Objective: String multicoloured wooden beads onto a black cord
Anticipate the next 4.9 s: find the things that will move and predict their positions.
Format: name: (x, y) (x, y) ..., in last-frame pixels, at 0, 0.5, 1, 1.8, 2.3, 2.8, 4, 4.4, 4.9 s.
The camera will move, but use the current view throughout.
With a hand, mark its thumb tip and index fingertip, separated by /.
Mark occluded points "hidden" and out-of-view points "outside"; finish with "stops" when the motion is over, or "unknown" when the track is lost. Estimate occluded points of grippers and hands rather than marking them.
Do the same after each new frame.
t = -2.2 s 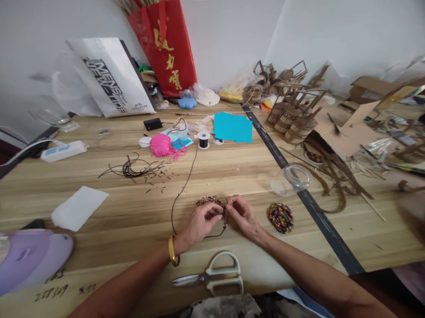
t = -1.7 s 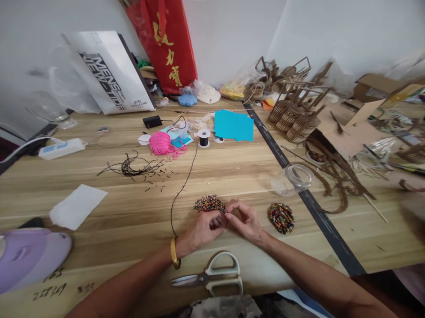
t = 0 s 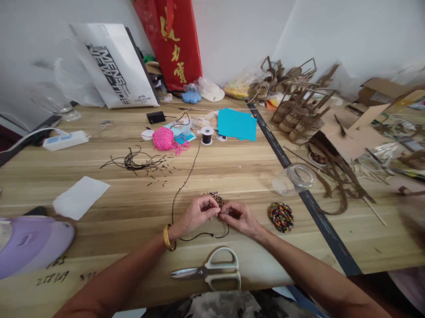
black cord: (173, 210) (173, 210) (172, 209) (174, 203) (174, 203) (175, 228) (175, 201) stops
left hand: (222, 211)/(218, 213) (221, 210)/(218, 213) (221, 211)/(219, 214) (206, 215)/(208, 219) (209, 214)/(209, 216) (198, 206)/(199, 210) (212, 209)/(209, 207) (216, 209)/(213, 206) (217, 213)/(214, 208)
right hand: (220, 216)/(222, 218) (220, 217)/(220, 213) (222, 214)/(220, 215) (222, 209)/(222, 209) (223, 207)/(223, 209) (224, 206)/(223, 207) (224, 207)/(223, 208) (223, 211)/(220, 208) (223, 210)/(221, 212)

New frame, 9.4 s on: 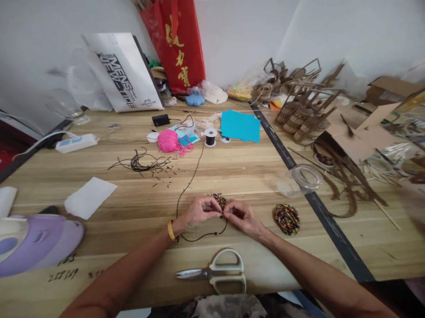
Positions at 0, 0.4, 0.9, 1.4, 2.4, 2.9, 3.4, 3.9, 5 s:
black cord: (177, 206) (177, 205) (177, 206) (178, 204) (179, 206) (181, 230) (180, 228) (179, 223) (180, 220)
red wooden bead: (222, 215) (222, 215) (222, 217) (224, 223) (227, 235) stops
left hand: (224, 217)/(220, 213) (224, 218)/(220, 213) (224, 218)/(220, 217) (220, 215)/(216, 215) (229, 230)/(223, 222) (209, 193)/(207, 200) (202, 185)/(201, 192) (200, 202)/(201, 205) (201, 200)/(202, 201)
right hand: (224, 214)/(225, 217) (223, 216)/(224, 215) (223, 222)/(223, 215) (227, 227)/(234, 229) (230, 221)/(228, 218) (230, 217)/(229, 214) (226, 217)/(224, 218) stops

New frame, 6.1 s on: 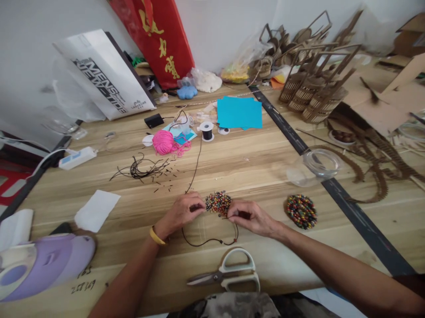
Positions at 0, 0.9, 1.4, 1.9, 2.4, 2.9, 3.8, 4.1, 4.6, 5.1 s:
black cord: (183, 230) (184, 198) (184, 199) (183, 205) (182, 209) (182, 212) (182, 220) (182, 221) (181, 221) (180, 217)
left hand: (205, 209)/(205, 211) (210, 212)/(209, 214) (210, 212)/(210, 213) (216, 223)/(214, 221) (229, 241)/(231, 243) (238, 243)/(234, 245) (228, 258)/(224, 257) (233, 260)/(226, 259) (234, 260)/(229, 265) (229, 221)/(227, 218)
right hand: (229, 219)/(229, 222) (231, 216)/(231, 217) (231, 216)/(229, 211) (232, 218)/(232, 216) (233, 220)/(232, 216) (233, 220)/(232, 217) (231, 227)/(234, 226) (231, 227)/(234, 226) (231, 225)/(228, 221) (229, 221)/(231, 222)

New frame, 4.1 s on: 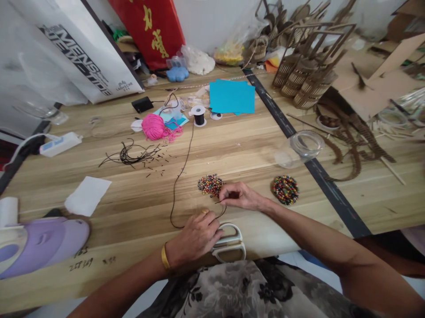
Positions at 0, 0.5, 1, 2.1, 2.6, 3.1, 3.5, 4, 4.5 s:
small wooden bead: hidden hidden (218, 199) (211, 194) (208, 189) (213, 195) stops
left hand: (222, 233)/(216, 233) (224, 233)/(219, 238) (219, 199)/(217, 197) (211, 193)/(212, 199) (206, 189)/(210, 191) (213, 196)/(212, 194) (213, 198)/(212, 195) stops
right hand: (221, 204)/(223, 204) (221, 203)/(218, 200) (219, 199)/(221, 200) (214, 196)/(214, 199) (215, 198)/(217, 201) stops

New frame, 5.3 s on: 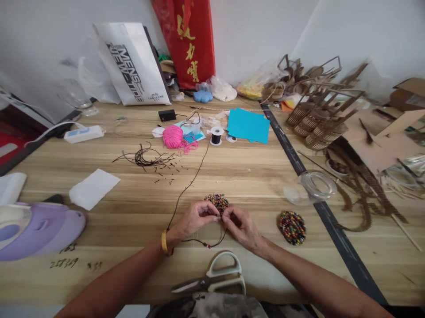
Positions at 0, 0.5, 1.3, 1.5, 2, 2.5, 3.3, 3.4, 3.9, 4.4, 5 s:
right hand: (223, 218)/(224, 222) (223, 219)/(224, 223) (223, 218)/(224, 222) (223, 218)/(224, 222) (223, 218)/(223, 222) (222, 219)/(222, 223) (222, 220)/(224, 222) (222, 219)/(223, 222) (220, 223)/(225, 223) stops

